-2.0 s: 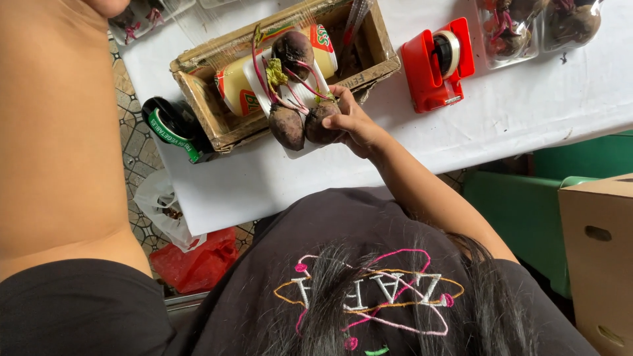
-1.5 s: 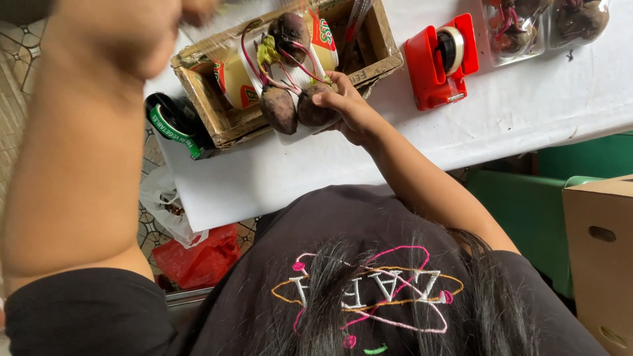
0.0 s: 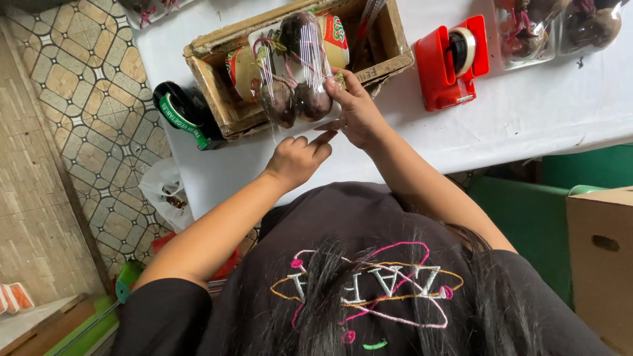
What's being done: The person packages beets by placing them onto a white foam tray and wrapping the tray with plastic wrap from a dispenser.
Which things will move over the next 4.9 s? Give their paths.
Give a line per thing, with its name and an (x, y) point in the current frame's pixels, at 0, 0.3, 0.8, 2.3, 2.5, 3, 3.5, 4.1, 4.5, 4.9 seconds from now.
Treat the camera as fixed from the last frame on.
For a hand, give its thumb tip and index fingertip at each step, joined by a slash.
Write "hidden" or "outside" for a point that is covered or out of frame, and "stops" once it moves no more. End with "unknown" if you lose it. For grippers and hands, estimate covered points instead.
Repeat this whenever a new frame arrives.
white foam tray of beets: (294, 75) (295, 75) (295, 76) (299, 69) (299, 68) (297, 70) (300, 67) outside outside outside
left hand: (326, 142)/(319, 152) (317, 133)/(317, 146) (317, 132)/(314, 145) (271, 143)/(278, 144) (282, 148)/(284, 140) (291, 129)/(291, 132) (296, 127)/(301, 114) (257, 83)/(250, 63) (258, 48)/(242, 25) outside
right hand: (329, 81)/(328, 71) (340, 86)/(332, 76) (343, 124)/(348, 123) (338, 118)/(333, 96) (336, 117)/(332, 95) (336, 118)/(326, 90) (342, 114)/(327, 65) (309, 42)/outside (301, 12)/outside (322, 24)/outside

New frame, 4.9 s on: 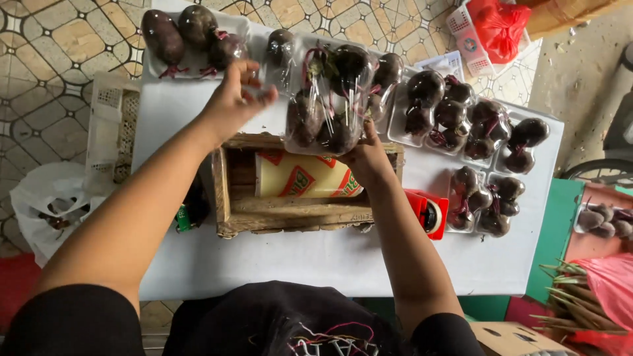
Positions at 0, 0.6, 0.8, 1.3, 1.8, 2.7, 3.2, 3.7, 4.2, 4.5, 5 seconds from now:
white foam tray of beets: (329, 99) (333, 79) (323, 81) (320, 96) (318, 105) (320, 108) (319, 89) (357, 159) (360, 278) (345, 276) (331, 260)
small red-handled knife: hidden hidden hidden hidden (327, 167) (389, 158) (382, 171) hidden hidden hidden hidden
left hand: (275, 100)/(261, 72) (303, 103)/(317, 65) (305, 99)/(315, 69) (306, 97)/(308, 84) (306, 98)/(315, 91) (306, 101)/(315, 99) (310, 79)/(316, 75) (346, 187)/(351, 183) (356, 317)/(349, 268) (345, 303)/(335, 272) (306, 261)/(298, 261)
right hand: (344, 153)/(357, 109) (350, 141)/(356, 95) (345, 135)/(356, 90) (383, 173)/(377, 173) (372, 173)/(345, 165) (425, 167)/(404, 158) (392, 163)/(391, 145) (401, 152)/(356, 140) (416, 284)/(377, 272) (388, 275)/(359, 275) (386, 260)/(372, 261)

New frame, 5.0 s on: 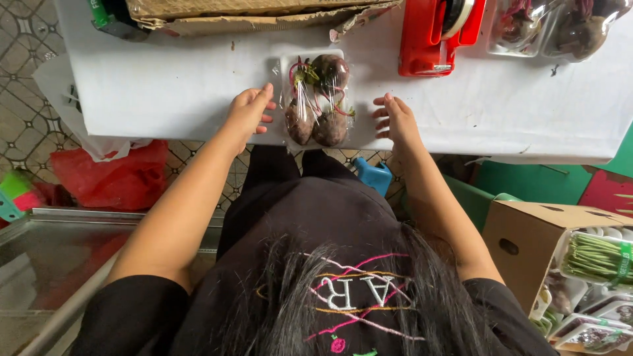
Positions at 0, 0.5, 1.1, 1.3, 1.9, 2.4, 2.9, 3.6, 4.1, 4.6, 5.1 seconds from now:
white foam tray of beets: (316, 99) (316, 99) (316, 99) (315, 97) (316, 99) (322, 102) (329, 117) (319, 132) (317, 121) (313, 132) (310, 138)
left hand: (273, 86)/(273, 97) (287, 81)/(281, 88) (274, 79)/(280, 87) (268, 63)/(285, 84) (267, 76)/(272, 82) (270, 80)/(270, 84) (289, 73)/(301, 82) (251, 64)/(289, 73) (261, 51)/(331, 68) (262, 53)/(330, 79) (260, 60)/(330, 86)
right hand: (387, 91)/(374, 102) (357, 59)/(355, 69) (367, 62)/(363, 72) (361, 56)/(358, 74) (366, 62)/(364, 70) (368, 67)/(364, 78) (391, 71)/(380, 88) (367, 82)/(361, 97) (406, 61)/(394, 80) (380, 79)/(373, 92) (343, 86)/(342, 98)

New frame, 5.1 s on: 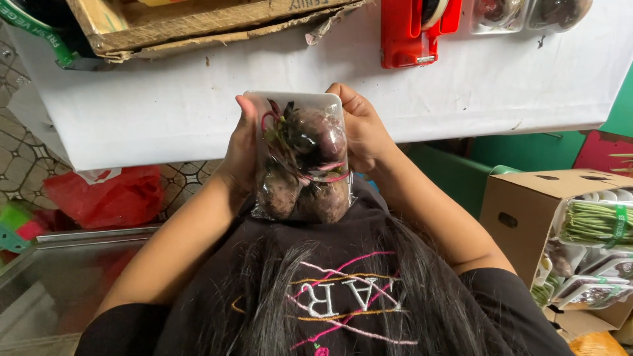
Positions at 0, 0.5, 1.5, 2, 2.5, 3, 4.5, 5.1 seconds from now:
white foam tray of beets: (301, 156) (299, 155) (288, 149) (281, 142) (278, 140) (277, 143) (291, 144) (289, 134)
left hand: (239, 90)/(314, 102) (235, 97)/(310, 99) (241, 97)/(300, 90) (231, 97)/(289, 82) (226, 97)/(287, 79) (220, 99)/(277, 83) (244, 91)/(289, 84) (238, 87)/(286, 79)
right hand: (327, 101)/(327, 112) (312, 118)/(310, 110) (336, 114)/(334, 105) (350, 159)/(342, 164) (349, 157)/(348, 161) (357, 151)/(357, 159) (346, 153)/(351, 156) (358, 132)/(359, 140)

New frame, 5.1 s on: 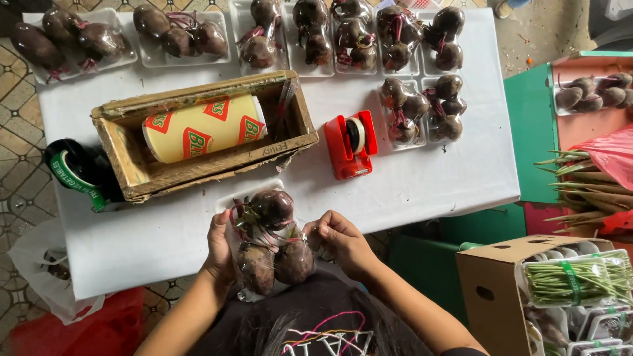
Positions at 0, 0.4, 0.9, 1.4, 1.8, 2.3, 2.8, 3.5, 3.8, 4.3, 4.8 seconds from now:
white foam tray of beets: (267, 237) (265, 240) (256, 240) (254, 243) (251, 240) (248, 240) (247, 243) (242, 252) (241, 247) (248, 243) (253, 241)
left hand: (228, 208)/(263, 199) (229, 207)/(258, 196) (222, 212)/(263, 198) (211, 217)/(258, 193) (205, 224)/(252, 201) (201, 225)/(243, 204) (200, 227)/(244, 205) (190, 227)/(232, 210) (183, 224)/(229, 204) (194, 221)/(247, 201) (200, 219)/(255, 200)
right hand: (319, 229)/(321, 235) (327, 232)/(331, 235) (319, 243)/(319, 247) (313, 237)/(314, 242) (310, 217)/(309, 223) (312, 210)/(310, 215) (297, 217)/(296, 223) (269, 231)/(267, 239) (262, 239)/(261, 239) (288, 225)/(285, 214) (281, 217)/(276, 222)

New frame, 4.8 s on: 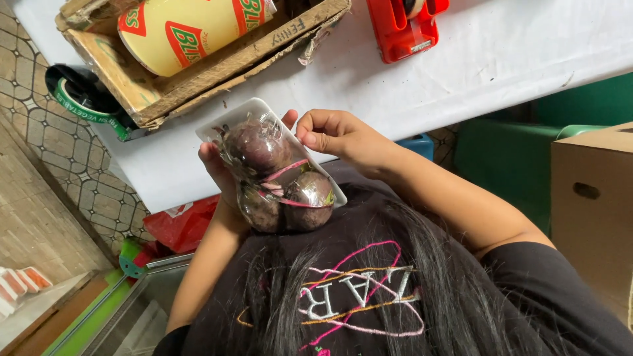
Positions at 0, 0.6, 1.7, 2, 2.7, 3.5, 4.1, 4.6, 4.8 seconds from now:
white foam tray of beets: (272, 166) (278, 160) (328, 113) (258, 99) (257, 135) (270, 142) (278, 147) (273, 153) (273, 156)
left hand: (204, 149)/(267, 114) (207, 132)/(276, 104) (206, 123)/(272, 96) (171, 133)/(217, 83) (192, 128)/(227, 111) (207, 134)/(256, 117) (203, 128)/(239, 112) (210, 135)/(248, 123) (206, 120)/(271, 116)
right hand: (296, 137)/(293, 143) (292, 134)/(291, 139) (403, 65)/(372, 66) (356, 91)/(332, 83) (290, 66)/(293, 85) (304, 42)/(306, 61) (318, 51)/(323, 67) (301, 58)/(307, 72) (292, 65)/(295, 75)

